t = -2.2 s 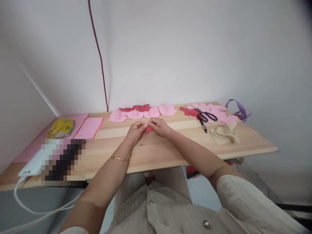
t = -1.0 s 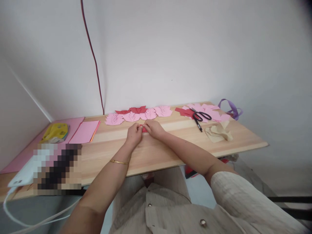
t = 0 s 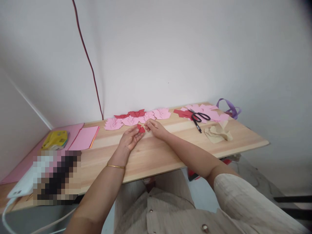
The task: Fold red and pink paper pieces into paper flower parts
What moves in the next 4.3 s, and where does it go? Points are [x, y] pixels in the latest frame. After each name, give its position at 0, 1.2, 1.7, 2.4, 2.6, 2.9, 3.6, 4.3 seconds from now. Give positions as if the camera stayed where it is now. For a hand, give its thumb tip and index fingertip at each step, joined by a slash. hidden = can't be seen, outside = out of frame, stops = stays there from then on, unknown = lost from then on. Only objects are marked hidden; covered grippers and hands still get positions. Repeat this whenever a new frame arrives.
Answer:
right hand: [146, 123]/[145, 126] [145, 129]/[145, 127] [149, 122]/[149, 121] [142, 131]/[143, 130] [142, 134]/[145, 131] [142, 135]/[144, 132] [142, 133]/[144, 130] [144, 127]/[146, 126]

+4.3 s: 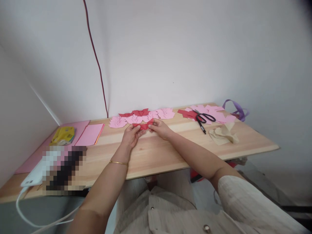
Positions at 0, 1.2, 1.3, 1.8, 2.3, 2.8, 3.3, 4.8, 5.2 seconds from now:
black pen: [201, 125] [201, 125] [201, 125] [201, 125] [201, 125] [201, 125] [201, 125] [193, 130] [165, 111]
left hand: [142, 126]/[139, 125] [142, 126]/[139, 126] [142, 126]/[139, 126] [146, 128]/[144, 127] [147, 129]/[145, 127] [147, 128]/[145, 127] [143, 126]/[140, 126] stops
right hand: [148, 126]/[149, 125] [147, 127]/[148, 127] [149, 123]/[151, 121] [147, 128]/[147, 124] [147, 126]/[148, 125] [147, 127]/[147, 123] [148, 125]/[148, 124] [187, 130]/[191, 129] [160, 115]/[160, 108]

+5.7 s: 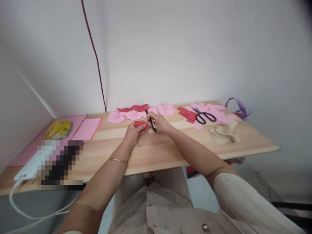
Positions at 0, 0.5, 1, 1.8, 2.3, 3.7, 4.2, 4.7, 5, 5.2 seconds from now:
black pen: [151, 121] [154, 119] [156, 126] stops
right hand: [149, 124]/[149, 123] [151, 116]/[144, 112] [144, 122]/[143, 121] [144, 123]/[143, 123] [144, 124]/[142, 123] [143, 124]/[142, 123] [143, 124]/[143, 123] stops

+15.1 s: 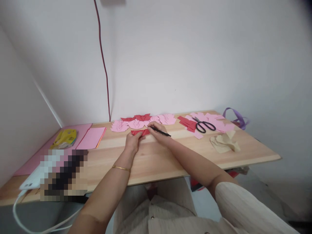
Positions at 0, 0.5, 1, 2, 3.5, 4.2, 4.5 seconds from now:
red folded paper petal: [140, 133] [141, 133] [144, 135] [143, 136] [125, 122] [129, 122] [129, 122]
black pen: [159, 131] [177, 136] stops
left hand: [144, 132]/[141, 131] [143, 132]/[139, 130] [146, 134]/[144, 133] [137, 129]/[136, 134] [127, 132]/[129, 135] [152, 149]/[149, 143] [155, 156]/[152, 147]
right hand: [150, 129]/[148, 127] [177, 127]/[173, 128] [150, 133]/[149, 130] [152, 135]/[152, 136] [126, 120]/[127, 121] [187, 125]/[188, 126] [188, 127]/[191, 126]

